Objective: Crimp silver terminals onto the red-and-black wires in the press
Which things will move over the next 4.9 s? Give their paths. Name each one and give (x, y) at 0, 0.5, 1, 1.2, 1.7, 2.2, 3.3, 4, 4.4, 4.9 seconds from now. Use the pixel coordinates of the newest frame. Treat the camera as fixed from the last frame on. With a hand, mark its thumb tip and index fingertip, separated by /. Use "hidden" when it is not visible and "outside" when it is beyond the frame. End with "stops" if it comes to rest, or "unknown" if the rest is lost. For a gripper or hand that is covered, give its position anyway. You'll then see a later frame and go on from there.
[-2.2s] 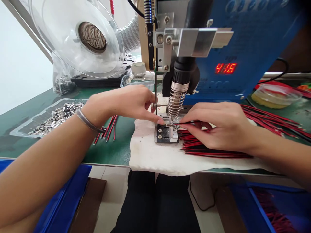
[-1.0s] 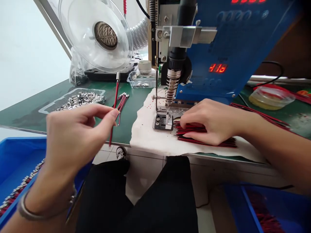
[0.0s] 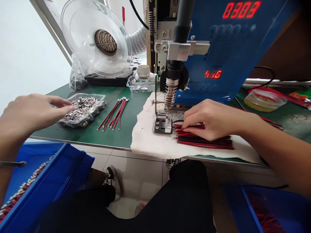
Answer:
red-and-black wire: hidden (193, 125) (194, 119) (192, 115) (188, 114) (188, 116) stops
silver terminal: hidden hidden hidden hidden (159, 109) (160, 110) (163, 116) stops
left hand: (80, 110)/(71, 109) (79, 99)/(68, 110) (137, 98)/(139, 103) (151, 95)/(152, 97) (159, 101)/(154, 108) (164, 104)/(161, 109) (166, 111)/(163, 117) (166, 111)/(162, 116) stops
right hand: (186, 128)/(187, 134) (186, 125)/(184, 130) (186, 121)/(185, 127) (183, 116)/(180, 120) (176, 116)/(173, 118) (174, 116)/(172, 120) stops

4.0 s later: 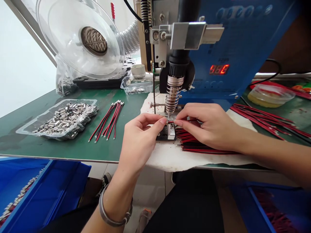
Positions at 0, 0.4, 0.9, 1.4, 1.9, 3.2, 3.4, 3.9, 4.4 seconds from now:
left hand: (169, 116)/(164, 122) (169, 116)/(165, 123) (167, 118)/(164, 122) (166, 118)/(164, 122) (166, 118)/(163, 122) (169, 117)/(164, 122) (169, 118)/(165, 124) (164, 111)/(157, 124) (158, 111)/(154, 128)

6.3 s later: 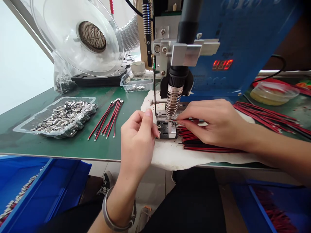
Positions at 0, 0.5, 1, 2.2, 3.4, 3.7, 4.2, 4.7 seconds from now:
red-and-black wire: (193, 120) (178, 125) (156, 132) (96, 122) stops
silver terminal: (165, 118) (152, 110) (129, 96) (107, 103) stops
red-and-black wire: hidden hidden hidden (201, 123) (194, 118) stops
silver terminal: hidden hidden hidden hidden (155, 116) (167, 118) stops
left hand: (153, 109)/(151, 130) (179, 140)/(191, 155) (170, 136)/(175, 144) (67, 118)/(57, 117) (155, 109)/(149, 116) (169, 114)/(164, 120) stops

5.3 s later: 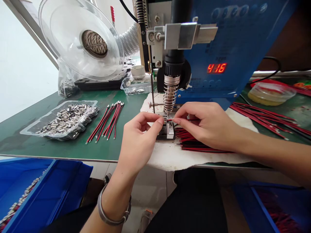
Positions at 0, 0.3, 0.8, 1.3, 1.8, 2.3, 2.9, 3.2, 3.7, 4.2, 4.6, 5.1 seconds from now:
left hand: (166, 117)/(161, 123) (165, 117)/(161, 122) (165, 116)/(162, 122) (165, 117)/(162, 123) (166, 117)/(162, 122) (166, 117)/(162, 121) (165, 116)/(163, 123) (165, 115)/(160, 122) (158, 112)/(158, 127) (158, 112)/(158, 128) (157, 113)/(157, 129) (155, 114)/(157, 130)

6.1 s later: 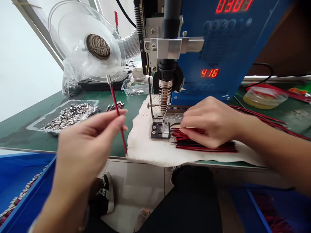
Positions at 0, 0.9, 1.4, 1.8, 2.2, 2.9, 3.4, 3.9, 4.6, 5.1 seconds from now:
red-and-black wire: (118, 115) (97, 124) stops
silver terminal: (109, 80) (107, 107) stops
red-and-black wire: hidden hidden (190, 125) (189, 124) (188, 122) (185, 119) stops
silver terminal: hidden hidden hidden hidden hidden (156, 116) (161, 119) stops
left hand: (122, 119)/(125, 116) (77, 109)/(67, 113) (78, 115)/(67, 124) (78, 115)/(65, 124) (102, 117)/(98, 121) (158, 113)/(154, 113) (163, 117)/(161, 117) (163, 118)/(160, 119) (162, 118)/(159, 121) (160, 118)/(160, 121)
right hand: (183, 128)/(191, 135) (185, 131)/(186, 134) (182, 129)/(184, 132) (180, 127)/(182, 131) (173, 122)/(172, 124) (169, 120)/(169, 123) (170, 120)/(169, 123) (170, 119)/(173, 124) stops

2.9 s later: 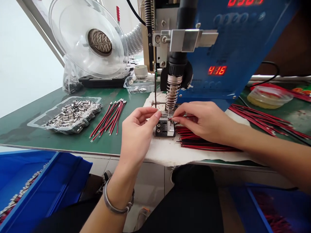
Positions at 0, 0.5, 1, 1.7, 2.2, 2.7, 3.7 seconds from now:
silver terminal: (162, 114) (166, 117) stops
left hand: (164, 110)/(159, 111) (168, 114)/(166, 115) (169, 115)/(166, 117) (167, 116)/(164, 119) (166, 115)/(165, 119) (166, 116)/(165, 119) (168, 112)/(165, 120)

